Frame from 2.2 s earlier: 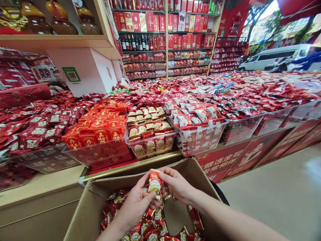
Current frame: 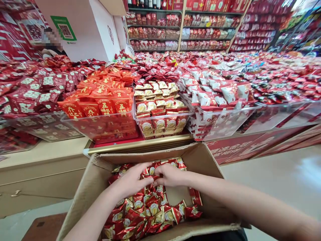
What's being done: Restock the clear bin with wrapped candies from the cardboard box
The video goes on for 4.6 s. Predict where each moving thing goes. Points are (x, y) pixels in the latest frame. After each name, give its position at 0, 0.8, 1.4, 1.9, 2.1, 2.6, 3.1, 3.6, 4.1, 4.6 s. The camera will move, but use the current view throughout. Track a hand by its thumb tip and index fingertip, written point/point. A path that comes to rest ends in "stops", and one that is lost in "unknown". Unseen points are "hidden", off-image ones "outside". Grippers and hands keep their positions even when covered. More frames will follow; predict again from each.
red and gold wrapped candy: (152, 173) (148, 104) (142, 112) (143, 109) stops
red and gold wrapped candy: hidden hidden hidden hidden hidden (155, 194) (150, 171) (153, 172) (146, 176) (148, 175)
left hand: (150, 177)/(152, 166) (148, 165)/(153, 167) (153, 171)/(158, 171) (150, 168)/(155, 169) (145, 164)/(149, 162) (146, 163)/(147, 160) (156, 181)/(158, 167) (156, 180)/(157, 160) (146, 183)/(148, 172) (148, 184)/(150, 173)
right hand: (156, 185)/(160, 182) (152, 94)/(151, 97) (140, 112)/(138, 113) (140, 109)/(137, 107) (147, 133)/(145, 135) (155, 204)/(156, 199) (152, 167)/(157, 170) (155, 163)/(156, 169) (164, 180)/(163, 175) (159, 184)/(160, 182)

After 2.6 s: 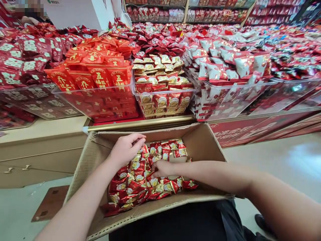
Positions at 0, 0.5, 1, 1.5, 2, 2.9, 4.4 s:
red and gold wrapped candy: (153, 170) (149, 149) (152, 150) (145, 154) (146, 153) (146, 155) (152, 141)
left hand: (145, 140)/(146, 138) (155, 157)/(157, 145) (154, 157)/(156, 139) (145, 160)/(147, 151) (147, 160)/(149, 151) (147, 161)/(151, 153) (157, 136)/(147, 124)
right hand: (154, 178)/(155, 174) (151, 144)/(156, 148) (154, 141)/(155, 147) (162, 158)/(162, 154) (157, 161)/(158, 161) (155, 167)/(155, 160) (162, 138)/(164, 142)

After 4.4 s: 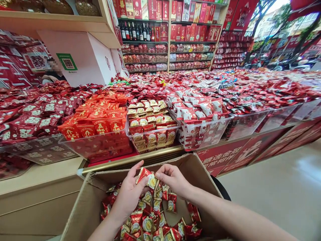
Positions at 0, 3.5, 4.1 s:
red and gold wrapped candy: (147, 178) (149, 125) (149, 125)
left hand: (150, 175)/(143, 161) (149, 183)/(150, 175) (161, 187)/(160, 174)

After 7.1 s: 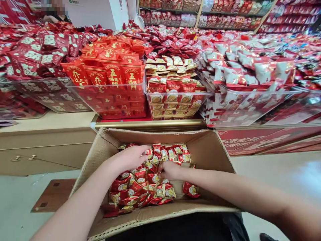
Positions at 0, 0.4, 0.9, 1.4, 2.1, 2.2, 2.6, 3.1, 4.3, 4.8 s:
red and gold wrapped candy: hidden (161, 158) (159, 151) (162, 148) (204, 73) (202, 74) (198, 78) (195, 78) (196, 81) (196, 81)
left hand: (149, 156)/(153, 149) (162, 148)/(162, 154) (165, 155)/(164, 138) (166, 154)/(165, 136) (161, 146)/(162, 136) (161, 147)/(163, 136) (161, 150)/(164, 138) unknown

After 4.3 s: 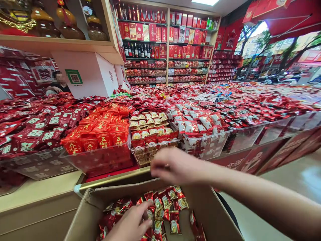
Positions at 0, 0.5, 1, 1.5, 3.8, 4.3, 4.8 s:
red and gold wrapped candy: hidden hidden (148, 205) (159, 198) (168, 125) (167, 128) (167, 128)

